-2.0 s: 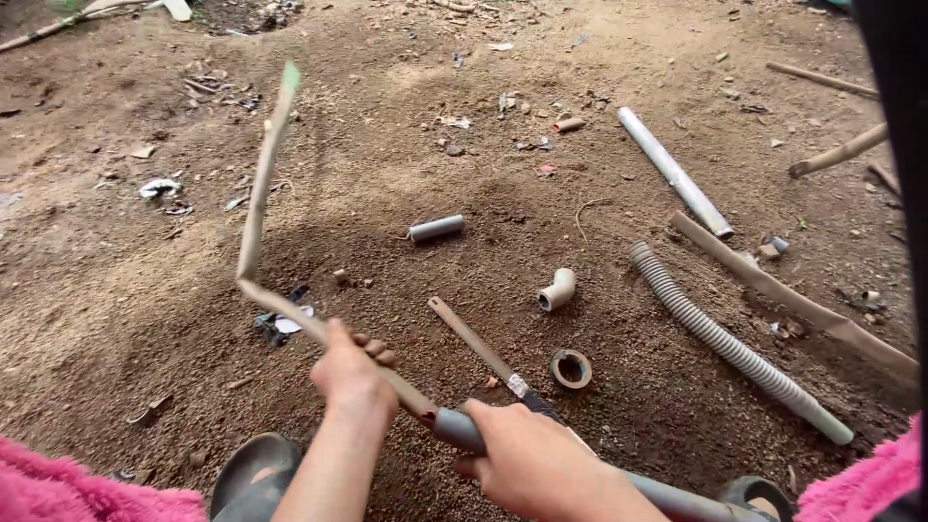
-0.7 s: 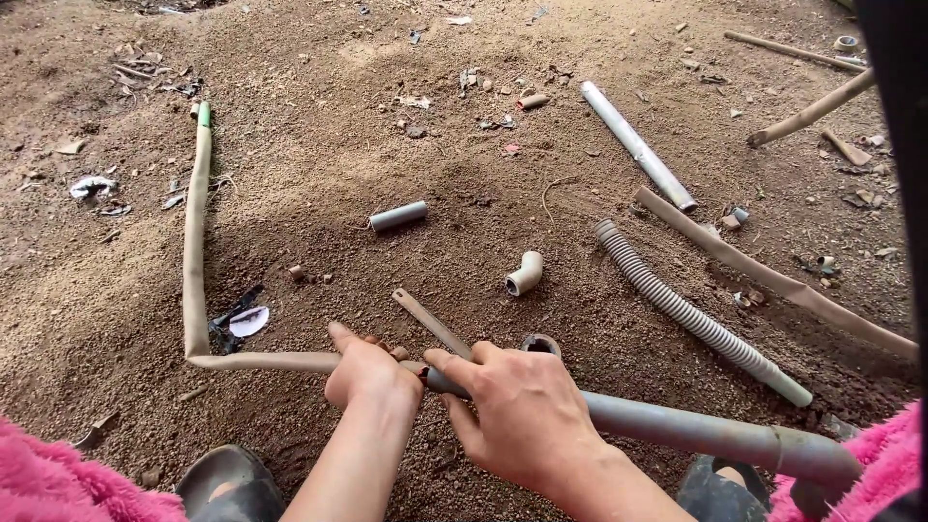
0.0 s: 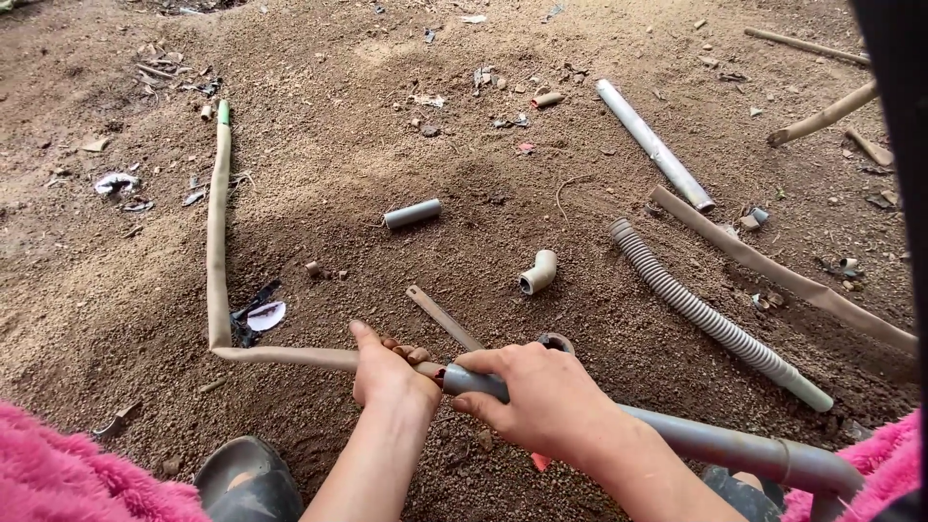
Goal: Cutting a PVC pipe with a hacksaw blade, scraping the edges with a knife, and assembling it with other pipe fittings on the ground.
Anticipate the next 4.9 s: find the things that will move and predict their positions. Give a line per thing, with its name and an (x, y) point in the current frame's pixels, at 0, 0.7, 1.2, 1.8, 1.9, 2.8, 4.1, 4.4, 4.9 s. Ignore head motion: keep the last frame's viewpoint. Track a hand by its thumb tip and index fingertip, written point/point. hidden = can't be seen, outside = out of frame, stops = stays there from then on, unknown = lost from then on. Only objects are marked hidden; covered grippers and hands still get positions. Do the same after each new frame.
flat tan hose with green tip: (220, 345) (220, 342) (250, 312) (257, 307) (266, 307) (263, 304) (277, 293) stops
grey PVC pipe with elbow: (660, 431) (667, 403) (662, 411) (669, 389) (675, 389) (670, 392) (674, 378) (675, 387) (684, 406)
left hand: (344, 323)/(377, 343) (340, 310)/(376, 325) (363, 309)/(378, 309) (375, 296)/(413, 308) (429, 300)/(450, 298) (453, 315)/(455, 318) (451, 284)/(448, 288) (465, 298)/(452, 307) (471, 345)/(460, 336)
right hand: (460, 390)/(457, 361) (486, 378)/(470, 333) (478, 394)/(464, 375) (491, 373)/(478, 336) (508, 367)/(495, 328) (495, 360)/(484, 332) (500, 340)/(497, 310) (498, 352)/(495, 327) (498, 375)/(498, 355)

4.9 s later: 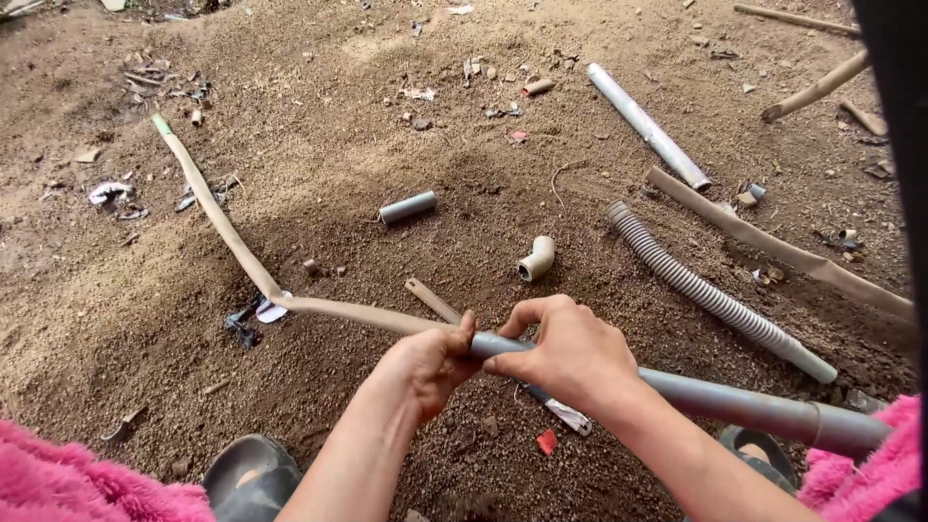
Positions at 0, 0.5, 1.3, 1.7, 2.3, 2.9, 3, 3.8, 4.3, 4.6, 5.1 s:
flat tan hose with green tip: (277, 297) (281, 293) (271, 290) (278, 286) (269, 292) (252, 320) (251, 321) (216, 337) (219, 380) (172, 517) (145, 453)
grey PVC pipe with elbow: (687, 393) (684, 395) (674, 386) (674, 380) (660, 378) (653, 408) (648, 406) (627, 378) (654, 309) (614, 291) (680, 257)
left hand: (473, 342)/(462, 334) (472, 325)/(467, 328) (453, 317)/(471, 310) (460, 299)/(472, 302) (349, 280)/(383, 286) (347, 317)/(369, 332) (346, 317)/(366, 330) (391, 322)/(390, 329) (464, 327)/(463, 317) (486, 348)/(468, 363) (566, 385)/(558, 383)
right hand: (501, 370)/(501, 350) (496, 365)/(503, 350) (489, 349)/(503, 346) (495, 346)/(502, 330) (481, 352)/(480, 333) (460, 381)/(474, 375) (457, 384)/(476, 369) (454, 369)/(455, 350) (515, 320)/(500, 317) (516, 324)/(500, 328) (631, 241)/(616, 255)

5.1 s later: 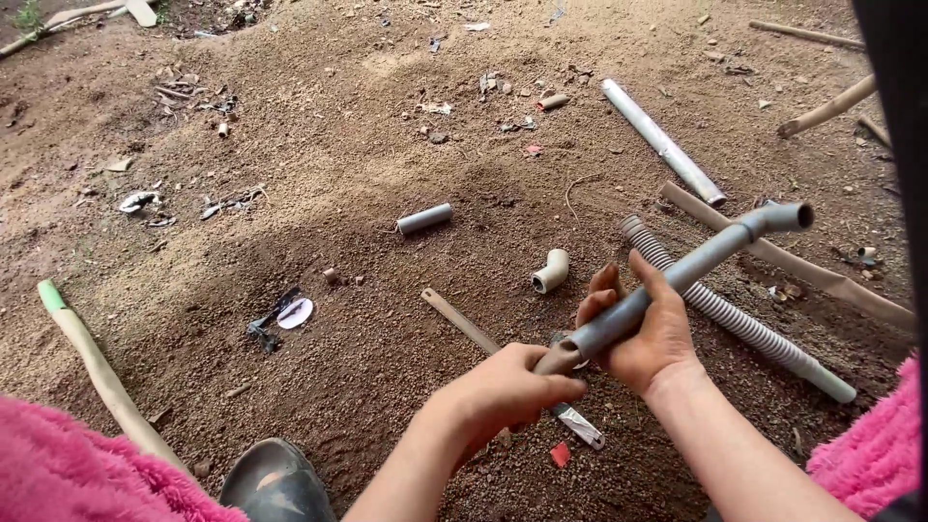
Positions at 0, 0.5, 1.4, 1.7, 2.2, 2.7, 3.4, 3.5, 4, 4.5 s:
flat tan hose with green tip: (162, 452) (424, 488) (360, 486) (347, 459) (563, 351) (385, 487) (363, 514) (362, 512) (373, 501) (360, 503)
grey PVC pipe with elbow: (687, 270) (731, 257) (712, 280) (742, 307) (711, 252) (683, 251) (668, 270) (670, 267) (677, 248) (653, 258)
left hand: (572, 396)/(564, 394) (553, 386)/(551, 396) (561, 359)/(541, 355) (534, 354)/(539, 358) (562, 296)/(593, 389) (538, 314)/(540, 368) (522, 335)/(539, 384) (538, 335)/(532, 375) (510, 321)/(523, 384) (501, 327)/(520, 368)
right hand: (639, 253)/(624, 267) (642, 285)/(646, 292) (636, 280)/(635, 288) (637, 298)/(636, 300) (629, 262)/(642, 272) (612, 258)/(622, 274) (628, 258)/(649, 288) (630, 252)/(651, 284) (619, 245)/(635, 259) (606, 253)/(634, 277)

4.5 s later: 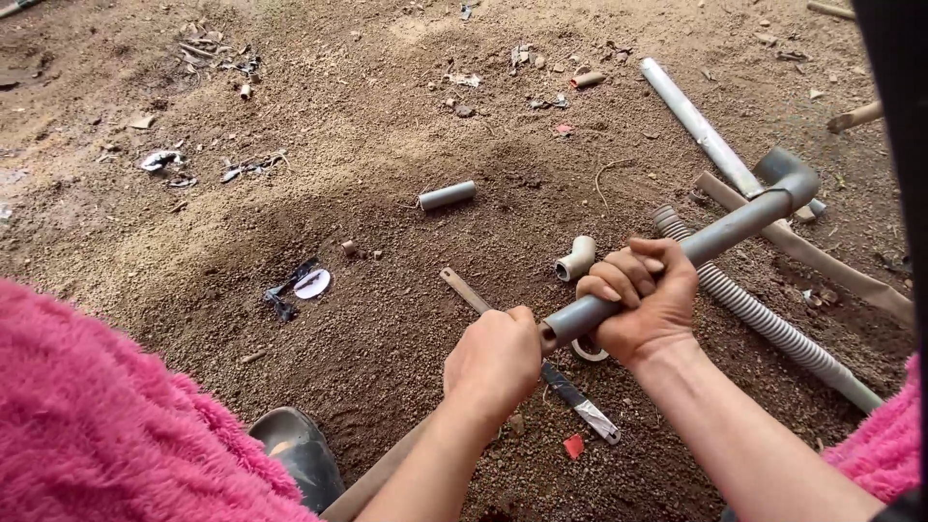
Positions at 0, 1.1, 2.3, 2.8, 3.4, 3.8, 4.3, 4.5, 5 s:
flat tan hose with green tip: (365, 486) (391, 466) (393, 487) (400, 488) (392, 455) (397, 464) (409, 468) (415, 461) (406, 431)
grey PVC pipe with elbow: (689, 251) (684, 269) (740, 264) outside (691, 220) (639, 199) (643, 218) (650, 224) (718, 207)
left hand: (519, 314)/(536, 358) (540, 354)/(535, 374) (617, 348)/(577, 364) (612, 346)/(577, 371) (563, 296)/(552, 299) (576, 304)/(569, 304) (601, 334)/(594, 317) (566, 333)/(584, 309) (549, 272)/(553, 253)
right hand: (638, 242)/(666, 270) (607, 265)/(609, 277) (681, 242)/(689, 263) (847, 224)/(858, 236) (623, 247)/(609, 264) (597, 270)/(616, 285) (596, 286)/(605, 307) (601, 278)/(607, 299) (637, 246)/(653, 257)

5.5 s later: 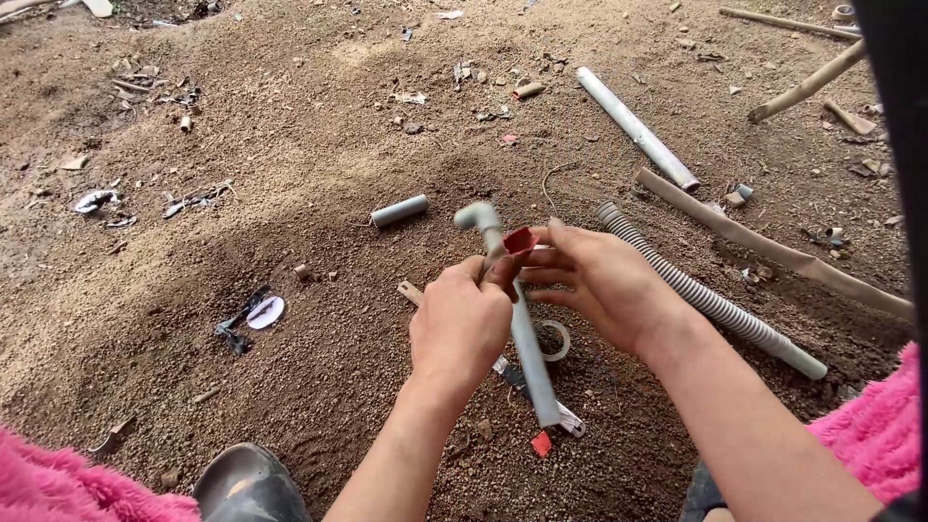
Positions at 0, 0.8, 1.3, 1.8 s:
flat tan hose with green tip: (505, 264) (499, 280) (490, 286) (482, 297)
left hand: (498, 266)/(513, 297) (481, 249)/(508, 282) (484, 258)/(486, 286) (474, 245)/(490, 262)
right hand: (553, 216)/(521, 236) (514, 239)/(499, 236) (505, 264)/(497, 232) (510, 274)/(507, 266)

